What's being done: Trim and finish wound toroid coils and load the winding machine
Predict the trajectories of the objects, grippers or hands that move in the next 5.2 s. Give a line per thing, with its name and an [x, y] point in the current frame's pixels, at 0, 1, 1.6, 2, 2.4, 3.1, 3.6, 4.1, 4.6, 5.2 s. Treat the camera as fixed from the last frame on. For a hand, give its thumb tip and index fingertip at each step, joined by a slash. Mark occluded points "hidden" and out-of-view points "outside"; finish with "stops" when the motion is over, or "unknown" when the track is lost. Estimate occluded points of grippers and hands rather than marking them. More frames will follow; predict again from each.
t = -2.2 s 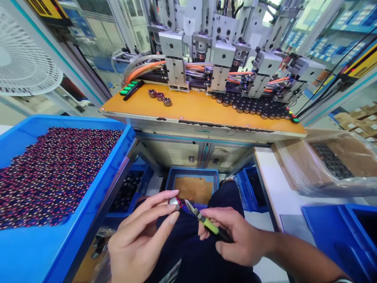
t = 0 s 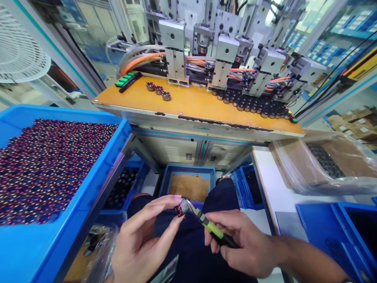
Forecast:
green and black wire cutters: [212, 227] [222, 144] [201, 100] [202, 99] [202, 100] [200, 100] [197, 101] [201, 102] stops
red-wound toroid coil: [181, 208] [159, 215] outside [30, 241] [53, 222] hidden hidden hidden hidden hidden
copper-wound toroid coil: [167, 96] [167, 96] [167, 96] [167, 96] [167, 96] [167, 96] [167, 96] [147, 169] [168, 196] [173, 204]
left hand: [176, 220]/[167, 204] [146, 226]/[147, 193] outside/[11, 259] [46, 232]/[38, 230] [60, 220]/[57, 217] [89, 127]/[73, 113] [166, 87]/[158, 82] [155, 173]/[130, 159] [173, 203]/[145, 183] [175, 211]/[150, 190]
right hand: [223, 258]/[199, 242] [225, 155]/[212, 136] [199, 105]/[205, 101] [201, 105]/[206, 100] [200, 105]/[205, 100] [197, 103]/[203, 104] [196, 106]/[200, 101] [188, 124]/[187, 107] [192, 253]/[191, 253] [187, 209]/[196, 210]

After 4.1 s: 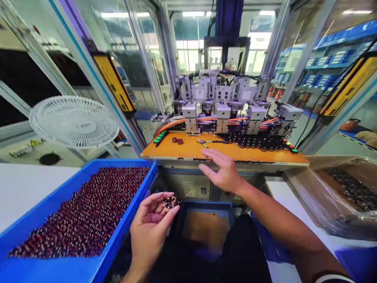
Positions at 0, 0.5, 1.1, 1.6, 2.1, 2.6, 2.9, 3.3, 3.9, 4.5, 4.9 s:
copper-wound toroid coil: [171, 203] [186, 227] [190, 234] [199, 240] [201, 251] [208, 259] [212, 267] [206, 258] [204, 258] [203, 265] [202, 267]
left hand: [178, 205]/[163, 195] [190, 232]/[172, 213] [191, 240]/[176, 216] [198, 246]/[193, 230] [202, 255]/[200, 236] [210, 270]/[211, 247] [213, 272]/[213, 246] [208, 265]/[207, 245] [204, 264]/[204, 249] [206, 280]/[207, 252] [201, 278]/[207, 261]
right hand: [199, 166]/[198, 154] [205, 276]/[205, 282] [200, 235]/[208, 240] [207, 239]/[214, 245] [211, 244]/[218, 244] [216, 255]/[212, 239] [202, 250]/[209, 251] [210, 246]/[217, 248] [212, 251]/[217, 258] [213, 262]/[217, 271] [216, 261]/[212, 261]

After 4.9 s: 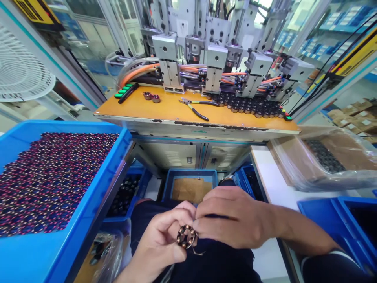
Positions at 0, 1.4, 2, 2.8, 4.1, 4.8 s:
copper-wound toroid coil: [186, 237] [189, 222] [193, 216] [190, 209] [196, 204] [190, 206]
left hand: [184, 256]/[192, 232] [189, 245]/[178, 239] [192, 225]/[190, 213] [188, 225]/[177, 221] [197, 220]/[188, 212] [192, 216]/[185, 207]
right hand: [203, 235]/[198, 235] [203, 217]/[200, 222] [204, 220]/[202, 223] [205, 203]/[202, 208] [211, 201]/[212, 207] [190, 220]/[200, 218]

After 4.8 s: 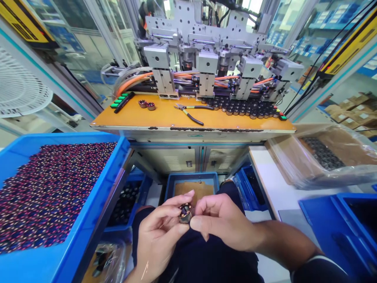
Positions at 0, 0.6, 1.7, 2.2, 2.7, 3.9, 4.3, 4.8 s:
green and black wire cutters: [190, 112] [190, 112] [190, 112] [190, 112] [190, 112] [206, 228] [200, 230] [201, 233]
copper-wound toroid coil: [186, 213] [196, 204] [189, 212] [190, 220] [185, 223] [164, 206] [163, 210] [161, 211]
left hand: [188, 223]/[180, 215] [183, 216]/[179, 202] [187, 219]/[192, 210] [186, 227]/[193, 218] [183, 233]/[190, 226] [161, 215]/[162, 208] [160, 219]/[163, 212] [161, 221]/[163, 215]
right hand: [186, 228]/[197, 225] [202, 203]/[200, 199] [224, 191]/[224, 191] [199, 221]/[204, 214] [194, 209]/[203, 216] [216, 258]/[193, 217] [210, 261]/[180, 223] [205, 263]/[183, 239]

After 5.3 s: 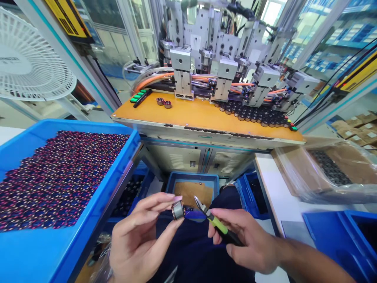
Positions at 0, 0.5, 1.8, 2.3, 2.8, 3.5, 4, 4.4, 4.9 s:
green and black wire cutters: [219, 225] [216, 232] [215, 137] [198, 110] [202, 111] [197, 109] [198, 110] [199, 108] [204, 112]
copper-wound toroid coil: [178, 210] [184, 210] [166, 210] outside [74, 231] hidden hidden hidden hidden
red-wound toroid coil: [167, 104] [167, 104] [167, 104] [167, 104] [167, 104] [167, 104] [167, 104] [165, 109] [173, 183]
left hand: [175, 221]/[158, 212] [177, 225]/[164, 209] [161, 212]/[164, 203] outside/[42, 262] [71, 242]/[86, 227] [103, 158]/[98, 145] [173, 99]/[166, 94] [178, 107]/[161, 91] [175, 192]/[147, 171]
right hand: [227, 256]/[206, 214] [230, 266]/[199, 230] [217, 151]/[206, 132] [200, 116]/[203, 110] [203, 117]/[205, 110] [196, 115]/[199, 114] [195, 115]/[199, 111] [193, 112]/[197, 109] [202, 159]/[195, 154]

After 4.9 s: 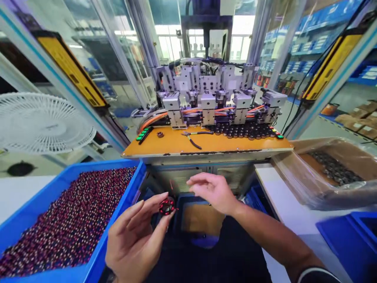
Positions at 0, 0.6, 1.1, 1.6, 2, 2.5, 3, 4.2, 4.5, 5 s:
red-wound toroid coil: [167, 207] [179, 225] [188, 230] [189, 227] [193, 224] [198, 230] [196, 233] [199, 248] [196, 248] [195, 252]
left hand: [169, 214]/[141, 199] [179, 233]/[160, 213] [186, 239]/[173, 216] [188, 234]/[174, 209] [193, 231]/[188, 214] [199, 236]/[198, 220] [197, 237]/[197, 223] [200, 252]/[200, 237] [196, 256]/[195, 232] [198, 262]/[199, 241]
right hand: [192, 182]/[187, 178] [204, 265]/[206, 273] [187, 236]/[200, 225] [197, 234]/[204, 225] [198, 222]/[204, 227] [200, 223]/[208, 224] [199, 233]/[209, 233] [203, 236]/[206, 243] [202, 240]/[207, 247] [205, 251]/[208, 253]

